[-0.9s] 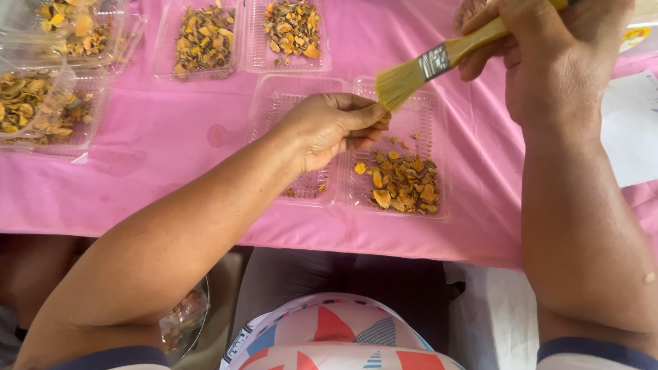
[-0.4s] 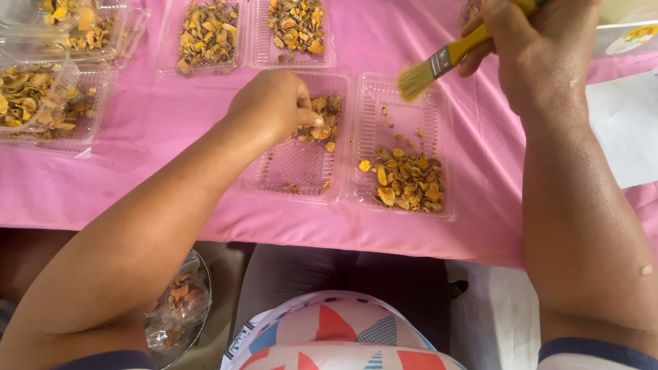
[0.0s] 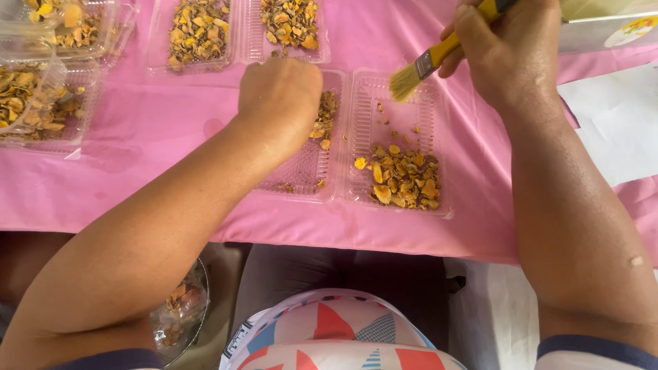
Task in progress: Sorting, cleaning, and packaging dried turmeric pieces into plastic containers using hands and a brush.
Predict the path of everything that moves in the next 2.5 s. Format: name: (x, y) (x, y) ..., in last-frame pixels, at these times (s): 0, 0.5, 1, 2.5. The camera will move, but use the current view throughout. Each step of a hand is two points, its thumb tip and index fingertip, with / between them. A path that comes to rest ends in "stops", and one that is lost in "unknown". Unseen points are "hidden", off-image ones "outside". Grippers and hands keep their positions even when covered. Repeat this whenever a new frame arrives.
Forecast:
yellow-handled paintbrush: (444, 49) (431, 56) (427, 56) (422, 60)
left hand: (284, 104)/(295, 116) (359, 135)/(373, 123) (383, 138)/(401, 139) (385, 140)/(380, 140)
right hand: (465, 13)/(457, 30) (444, 35)/(435, 42) (441, 35)/(433, 41) (436, 38)/(426, 50)

